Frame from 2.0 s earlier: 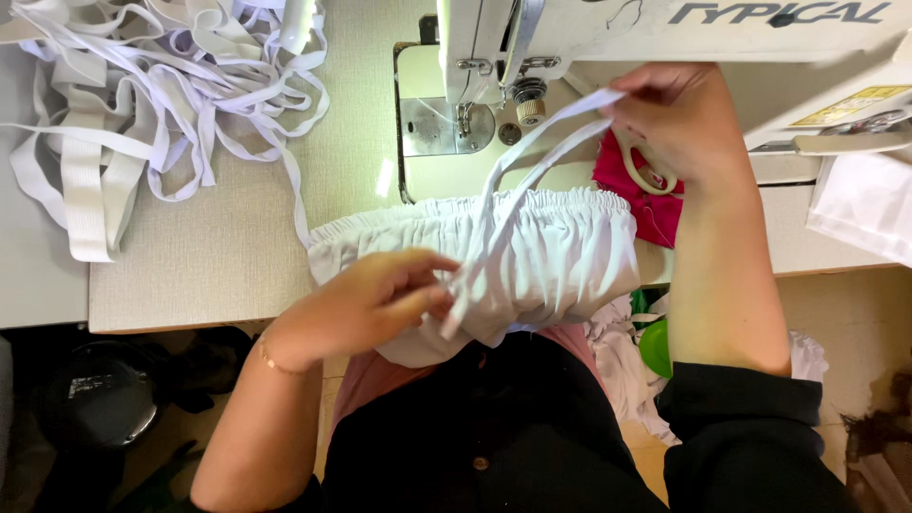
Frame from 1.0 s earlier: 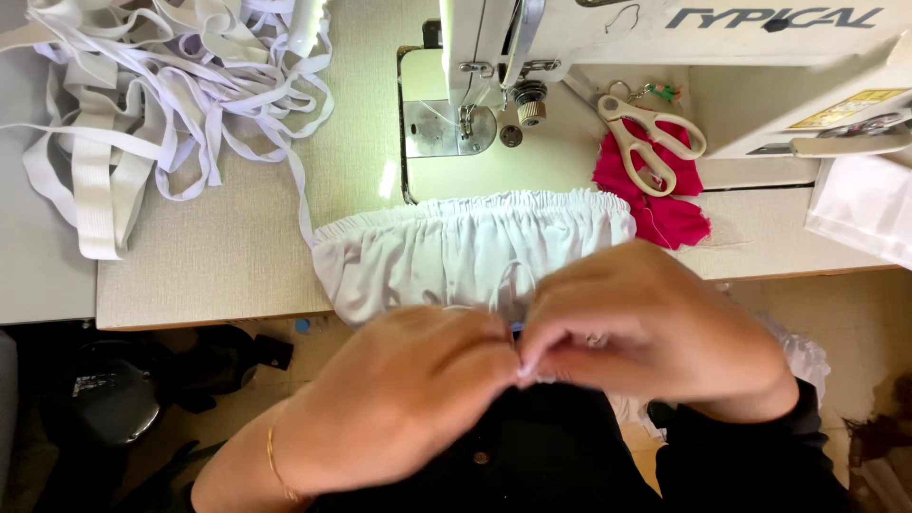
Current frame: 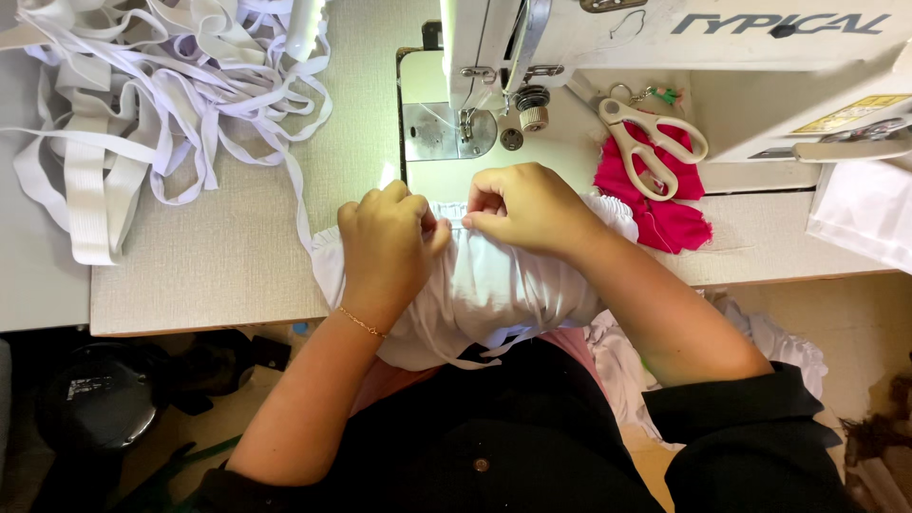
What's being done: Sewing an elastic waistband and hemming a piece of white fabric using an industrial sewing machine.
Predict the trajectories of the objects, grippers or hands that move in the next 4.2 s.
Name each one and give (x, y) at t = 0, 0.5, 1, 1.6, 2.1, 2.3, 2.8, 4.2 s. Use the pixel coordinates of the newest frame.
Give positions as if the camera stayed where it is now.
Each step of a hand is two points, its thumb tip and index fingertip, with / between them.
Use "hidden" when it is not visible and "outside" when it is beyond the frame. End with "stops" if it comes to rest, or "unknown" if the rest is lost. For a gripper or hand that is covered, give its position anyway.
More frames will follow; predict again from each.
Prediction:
white garment with elastic waistband: (473, 282) (478, 254) (476, 266) (475, 269) (485, 243) (482, 239) stops
white drawstring: (456, 231) (467, 165) (466, 197) (465, 195) (469, 154) (468, 150) stops
left hand: (435, 223)/(425, 232) (448, 166)/(437, 160) (452, 197)/(440, 195) (443, 202)/(442, 187) (444, 157)/(440, 158) (448, 158)/(447, 156) (458, 143)/(446, 145) (440, 143)/(448, 142)
right hand: (473, 220)/(476, 218) (493, 164)/(496, 160) (475, 201)/(474, 194) (488, 207)/(488, 204) (514, 161)/(495, 160) (516, 165)/(489, 163) (477, 119)/(489, 127) (515, 145)/(483, 138)

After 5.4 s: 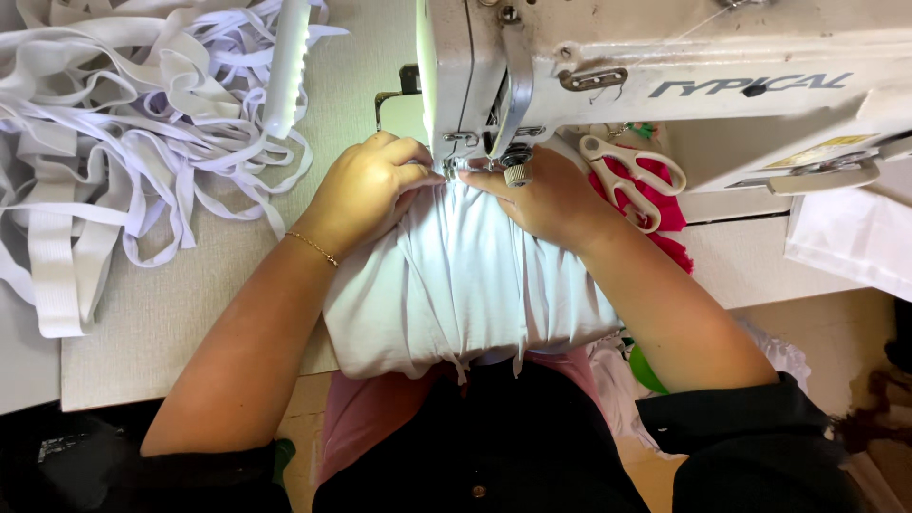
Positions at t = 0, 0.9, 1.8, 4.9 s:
left hand: (416, 189)/(428, 187) (410, 175)/(423, 172) (414, 175)/(428, 171) (426, 196)/(428, 166)
right hand: (494, 184)/(462, 176) (519, 181)/(496, 163) (746, 217)/(747, 202) unknown

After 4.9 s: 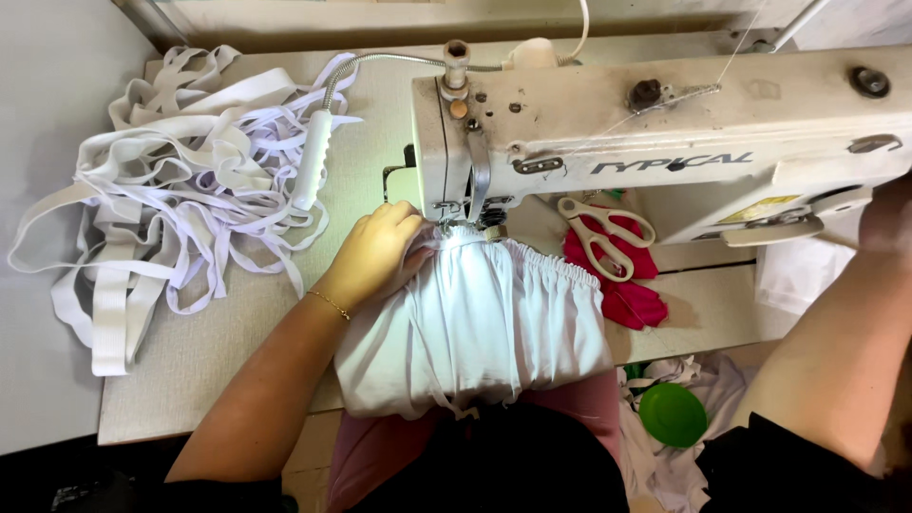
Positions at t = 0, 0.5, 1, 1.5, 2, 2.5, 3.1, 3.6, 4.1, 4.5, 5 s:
white garment with elastic waistband: (470, 321) (468, 325) (460, 365) (445, 381) (442, 385) (436, 387) (438, 388) (450, 397) stops
cream-handled scissors: (594, 228) (594, 228) (594, 228) (583, 229) (552, 357) (539, 346) (523, 352) (542, 364) (524, 373) (525, 366) (529, 325)
left hand: (424, 257)/(425, 230) (423, 262)/(425, 237) (401, 330)/(414, 309) (417, 326)/(409, 326) (437, 309)/(429, 313) (436, 314)/(433, 319) (433, 309)/(429, 314) (384, 366)/(387, 390) (413, 399)/(402, 408) (412, 397)/(401, 405) (398, 378)/(394, 402)

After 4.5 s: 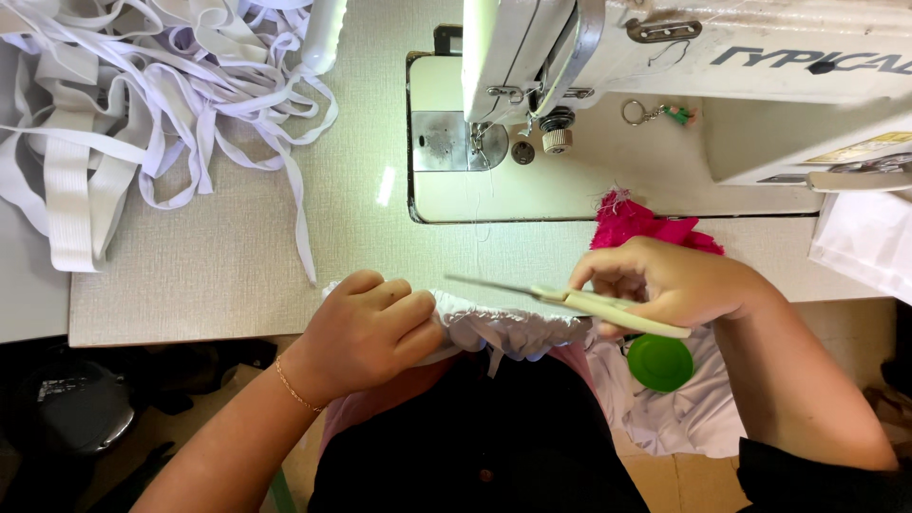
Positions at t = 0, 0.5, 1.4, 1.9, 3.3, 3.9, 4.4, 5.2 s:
white garment with elastic waistband: (484, 331) (478, 332) (476, 331) (476, 342) (433, 358) (480, 347) (428, 363) (605, 343)
white drawstring: hidden hidden hidden hidden (425, 351) (475, 327) hidden hidden
cream-handled scissors: (576, 301) (585, 255) (557, 321) (568, 206) (679, 489) stops
left hand: (440, 323)/(424, 331) (423, 301)/(417, 327) (428, 300)/(414, 332) (445, 319)/(425, 320) (282, 246)/(242, 257) (276, 258)/(207, 273) (269, 210)/(232, 239) (600, 355)/(572, 251)
right hand: (593, 331)/(571, 308) (602, 306)/(600, 265) (578, 364)/(566, 336) (618, 239)/(604, 192) (616, 329)/(610, 316) (710, 253)/(775, 262) (555, 321)/(557, 319) (592, 279)/(571, 285)

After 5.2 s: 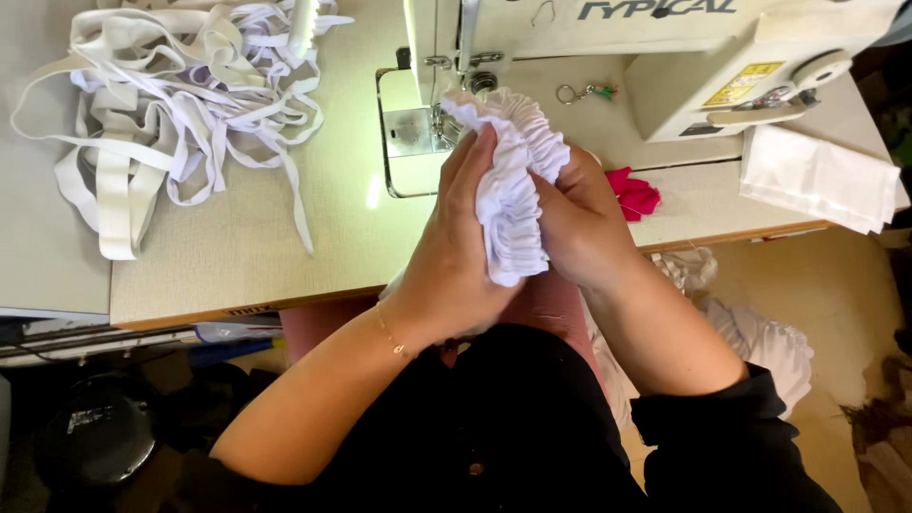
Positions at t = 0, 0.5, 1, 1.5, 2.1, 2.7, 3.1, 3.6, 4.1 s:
white garment with elastic waistband: (510, 192) (651, 240) (835, 340) (885, 419) (814, 388) (804, 355) (824, 378) stops
large white fabric piece: hidden hidden (656, 401) (656, 401) (656, 401) (656, 401) (656, 401) (724, 385) (878, 392)
left hand: (536, 246)/(483, 141) (526, 196)/(478, 173) (685, 369)/(723, 266) (707, 388)/(719, 384) (730, 399)/(729, 358) (719, 421)/(728, 397) (649, 403)/(665, 383) (646, 418)/(656, 404) (680, 414)/(678, 408)
right hand: (508, 169)/(497, 181) (586, 270)/(644, 199) (726, 315)/(727, 291) (770, 448)/(751, 444) (722, 380)/(741, 359) (758, 390)/(763, 380) (612, 411)/(616, 405) (602, 410)/(603, 409) (780, 447)/(798, 430)

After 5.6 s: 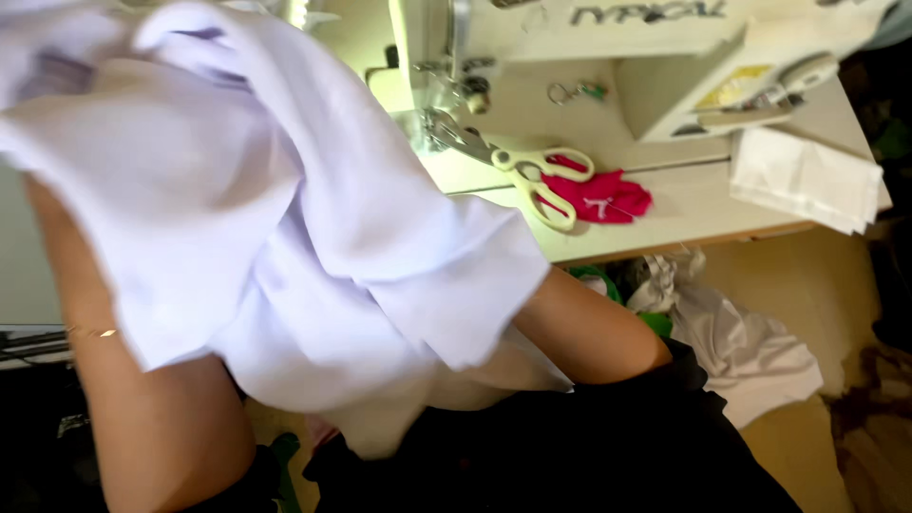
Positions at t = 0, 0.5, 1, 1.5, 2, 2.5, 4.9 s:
cream-handled scissors: (520, 168) (482, 183) (427, 60) stops
large white fabric piece: (285, 228) (252, 232) (144, 275) (159, 260) (105, 307) (73, 315) (66, 317)
left hand: (268, 173)/(251, 142) (232, 284)/(206, 286) (185, 270)/(165, 261) (192, 267)/(95, 227) outside (273, 224)/(279, 203) (327, 297)/(286, 262)
right hand: (407, 169)/(393, 145) (462, 229)/(468, 191) (368, 246)/(375, 208) (557, 22)/(547, 15) (453, 194)/(451, 198) (319, 281)/(322, 244) unknown

